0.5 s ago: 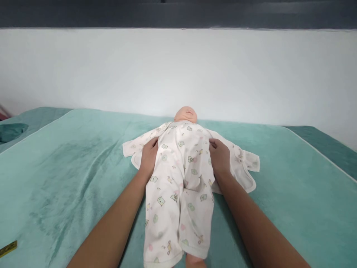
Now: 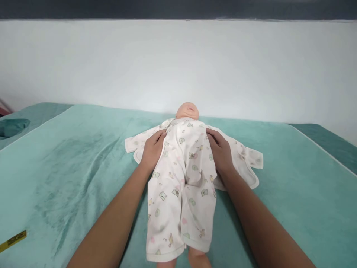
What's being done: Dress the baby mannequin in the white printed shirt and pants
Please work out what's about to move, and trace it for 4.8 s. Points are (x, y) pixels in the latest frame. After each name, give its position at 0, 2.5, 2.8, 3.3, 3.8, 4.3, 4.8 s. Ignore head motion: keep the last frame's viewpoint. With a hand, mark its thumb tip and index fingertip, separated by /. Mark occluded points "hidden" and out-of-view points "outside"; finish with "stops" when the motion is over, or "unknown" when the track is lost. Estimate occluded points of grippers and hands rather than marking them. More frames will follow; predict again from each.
white printed baby shirt: (210, 128) (210, 128) (210, 128) (211, 144) (175, 136) (168, 143) (164, 142)
white printed baby pants: (182, 181) (188, 189) (188, 204) stops
left hand: (166, 133)/(171, 133) (161, 183)/(164, 180) (162, 200)/(167, 193) (139, 164)/(135, 160) (140, 161)/(137, 155) (133, 158)/(134, 159) (128, 158)/(128, 159)
right hand: (210, 136)/(203, 130) (215, 191)/(206, 191) (241, 213)/(215, 203) (246, 177)/(248, 171) (207, 167)/(212, 168) (177, 127)/(178, 130) (169, 129)/(172, 126)

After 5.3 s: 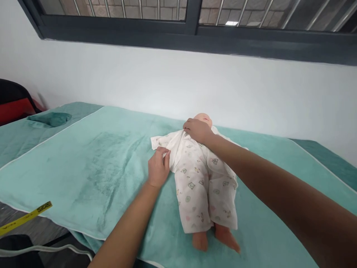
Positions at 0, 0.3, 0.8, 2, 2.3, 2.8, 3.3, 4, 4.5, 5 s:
white printed baby shirt: (183, 144) (191, 149) (199, 146) (209, 151) stops
white printed baby pants: (206, 185) (206, 185) (206, 185) (205, 191) (205, 196) (204, 197) (203, 197) (202, 196) (200, 196) (200, 198)
left hand: (168, 154)/(169, 153) (179, 162)/(184, 159) (185, 167)/(192, 167) (194, 234)/(194, 212) (189, 237)/(192, 211) (190, 248)/(194, 235) (207, 259)/(213, 244) (239, 250)/(241, 242) (240, 256)/(245, 243) (234, 261)/outside
right hand: (187, 130)/(184, 131) (187, 136)/(180, 138) (210, 129)/(201, 129) (209, 230)/(201, 234) (209, 243)/(205, 254) (210, 245)/(205, 246) (243, 245)/(238, 230) (251, 251)/(244, 249) (242, 247)/(238, 246) (244, 263)/(237, 263)

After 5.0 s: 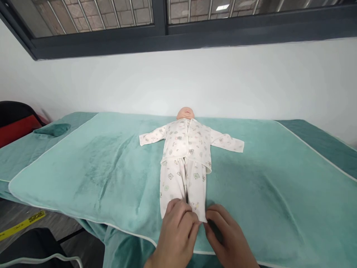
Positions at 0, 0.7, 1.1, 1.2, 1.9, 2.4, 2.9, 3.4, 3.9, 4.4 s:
left hand: (195, 221)/(198, 228) (155, 176)/(155, 173) (145, 144)/(142, 137) (145, 143)/(144, 136) (143, 139)/(147, 130) (183, 118)/(184, 120) (183, 113)/(182, 116) (184, 115)/(184, 118) (184, 117)/(183, 118) (184, 119)/(185, 120)
right hand: (208, 225)/(203, 225) (221, 189)/(219, 191) (237, 147)/(244, 144) (236, 144)/(241, 142) (203, 126)/(205, 127) (191, 119)/(192, 123) (187, 111)/(187, 115) (186, 114)/(185, 117) (186, 116)/(185, 118) (189, 118)/(190, 121)

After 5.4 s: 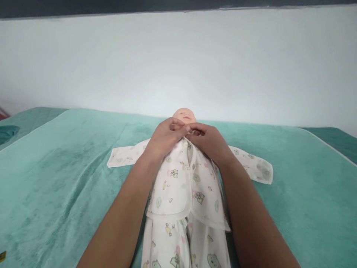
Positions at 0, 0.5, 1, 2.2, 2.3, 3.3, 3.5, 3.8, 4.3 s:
left hand: (188, 130)/(186, 128) (186, 131)/(190, 134) (181, 132)/(190, 130) (186, 143)/(185, 149) (186, 145)/(186, 150) (187, 144)/(186, 144) (187, 143)/(185, 143) (187, 146)/(185, 143) (182, 148)/(187, 146)
right hand: (188, 136)/(183, 131) (193, 133)/(191, 130) (198, 133)/(189, 136) (194, 150)/(208, 153) (193, 147)/(201, 152) (190, 145)/(188, 143) (190, 144)/(187, 145) (190, 143)/(188, 146) (189, 141)/(189, 144)

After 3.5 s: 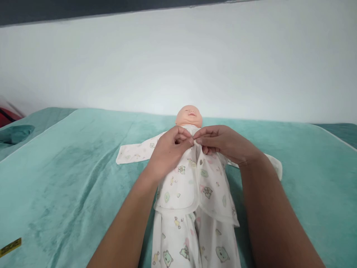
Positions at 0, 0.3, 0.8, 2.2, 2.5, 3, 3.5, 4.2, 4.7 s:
left hand: (195, 139)/(192, 140) (194, 142)/(192, 139) (189, 145)/(194, 143) (201, 166)/(196, 171) (204, 167)/(199, 170) (204, 166)/(202, 166) (204, 165)/(200, 165) (204, 167)/(197, 162) (190, 170)/(195, 162)
right hand: (197, 141)/(194, 142) (197, 139)/(195, 143) (196, 137)/(196, 141) (199, 161)/(208, 175) (200, 161)/(208, 175) (202, 162)/(209, 175) (204, 158)/(208, 175) (200, 174)/(200, 167) (201, 168)/(198, 165)

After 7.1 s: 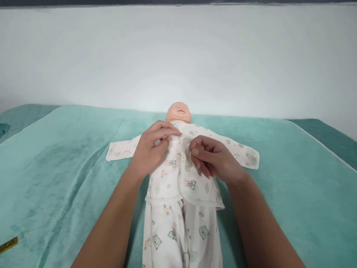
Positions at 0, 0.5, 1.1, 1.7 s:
left hand: (170, 139)/(182, 138) (172, 142)/(183, 149) (179, 136)/(181, 126) (179, 136)/(183, 126)
right hand: (193, 148)/(192, 151) (189, 141)/(187, 156) (185, 141)/(182, 130) (183, 136)/(180, 127)

